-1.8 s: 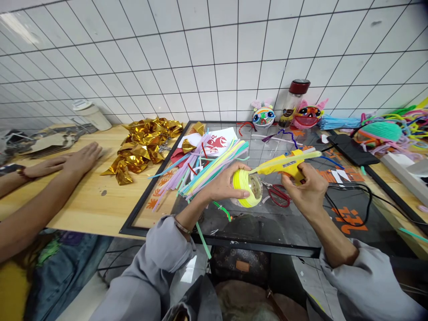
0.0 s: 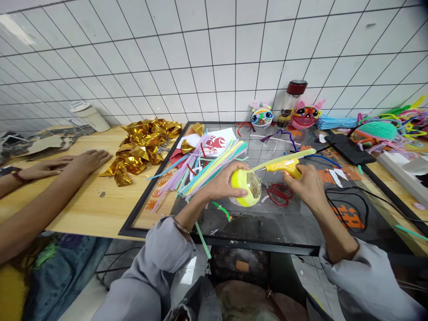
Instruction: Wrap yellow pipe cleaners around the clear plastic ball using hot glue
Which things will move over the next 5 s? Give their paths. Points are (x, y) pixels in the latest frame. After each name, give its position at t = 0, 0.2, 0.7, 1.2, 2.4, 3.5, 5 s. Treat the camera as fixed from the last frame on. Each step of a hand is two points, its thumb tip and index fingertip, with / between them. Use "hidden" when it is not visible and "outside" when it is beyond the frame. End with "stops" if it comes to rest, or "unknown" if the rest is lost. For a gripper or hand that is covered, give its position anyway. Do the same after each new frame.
yellow pipe cleaner: (281, 160) (281, 161) (279, 155) (282, 164) (291, 182) stops
right hand: (283, 173)/(293, 179) (286, 174)/(292, 176) (283, 172)/(287, 164) (262, 166)/(256, 173) (259, 179)/(252, 179) stops

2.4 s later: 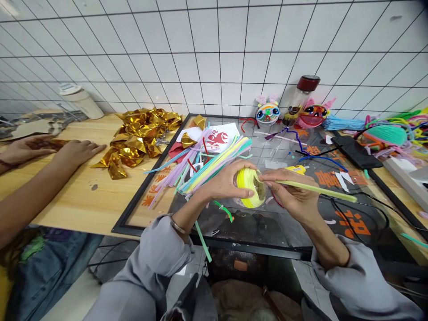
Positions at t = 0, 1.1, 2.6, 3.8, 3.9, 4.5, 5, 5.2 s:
clear plastic ball wrapped in yellow: (251, 188) (252, 187) (253, 187) (253, 187) (253, 187) (252, 186) (248, 179) (246, 178)
yellow pipe cleaner: (304, 187) (302, 191) (301, 189) (299, 186) (300, 183) (293, 175) (269, 164) (255, 150)
left hand: (256, 196)/(257, 173) (255, 196)/(257, 171) (258, 195)/(261, 172) (256, 193)/(260, 165) (256, 193)/(260, 164) (263, 212)/(258, 169) (254, 192)/(247, 159) (253, 189)/(244, 158)
right hand: (268, 181)/(260, 181) (265, 184)/(256, 185) (267, 182)/(259, 183) (264, 180)/(261, 179) (264, 180)/(261, 178) (262, 175)/(260, 174) (276, 165)/(276, 159) (301, 156)/(301, 153)

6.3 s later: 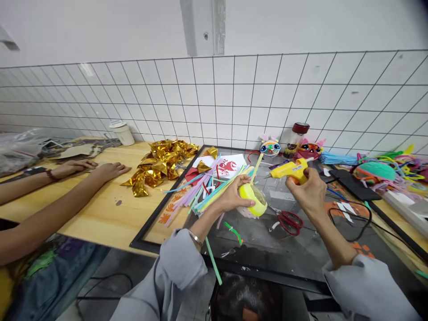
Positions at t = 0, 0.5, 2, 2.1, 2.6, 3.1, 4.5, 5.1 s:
yellow hot glue gun: (291, 169) (290, 181) (285, 184) stops
right hand: (289, 179)/(297, 174) (288, 188)/(294, 187) (282, 191)/(287, 189) (282, 191)/(287, 189) (283, 192)/(288, 191) (284, 192)/(289, 194) (285, 192)/(298, 198) (284, 192)/(296, 198)

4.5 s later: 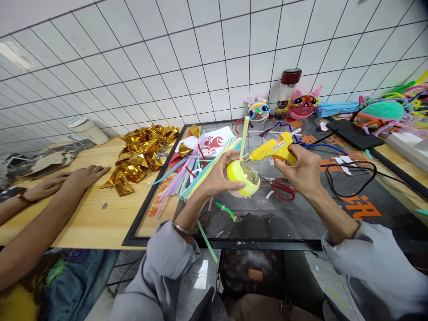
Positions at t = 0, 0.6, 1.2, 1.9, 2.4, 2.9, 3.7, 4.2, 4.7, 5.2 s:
yellow hot glue gun: (274, 149) (272, 149) (272, 150) (273, 149) (274, 148) (272, 150) (273, 150) (281, 145) (285, 160) (293, 160)
yellow pipe cleaner: (244, 138) (246, 139) (247, 142) (248, 141) (245, 139) (248, 142) (249, 142) (249, 143) (259, 149) (286, 172)
left hand: (246, 187)/(239, 153) (247, 188)/(240, 153) (247, 190)/(241, 153) (248, 191)/(240, 153) (248, 191)/(241, 153) (248, 191)/(242, 153) (248, 192)/(242, 154) (248, 192)/(241, 154) (251, 192)/(242, 154) (255, 197)/(251, 159)
right hand: (277, 158)/(290, 162) (276, 159)/(288, 163) (277, 159)/(292, 165) (277, 158)/(291, 163) (278, 158)/(292, 163) (276, 159)/(293, 165) (275, 160)/(292, 165) (281, 156)/(292, 160) (285, 167)/(294, 167) (313, 129)/(277, 133)

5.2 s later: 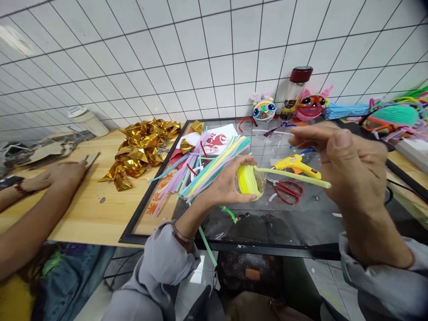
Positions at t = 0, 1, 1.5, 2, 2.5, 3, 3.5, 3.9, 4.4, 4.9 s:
yellow pipe cleaner: (292, 176) (256, 173) (254, 173) (251, 174) stops
left hand: (257, 200)/(256, 160) (253, 198)/(251, 159) (253, 197)/(247, 168) (253, 198)/(247, 172) (252, 198)/(247, 172) (253, 197)/(252, 165) (253, 197)/(255, 167) (252, 196)/(254, 170) (252, 197)/(251, 166) (253, 197)/(251, 164)
right hand: (330, 132)/(287, 134) (265, 173)/(256, 177) (265, 175)/(254, 179) (266, 175)/(253, 180) (266, 174)/(255, 181) (265, 173)/(257, 182) (265, 175)/(257, 183) stops

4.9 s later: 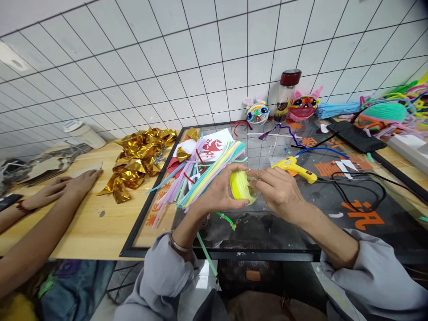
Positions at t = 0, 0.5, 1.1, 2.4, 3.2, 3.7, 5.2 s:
left hand: (250, 203)/(246, 171) (251, 203)/(248, 171) (251, 204)/(247, 171) (250, 205)/(246, 176) (250, 196)/(247, 173) (250, 194)/(248, 174) (248, 184)/(244, 173)

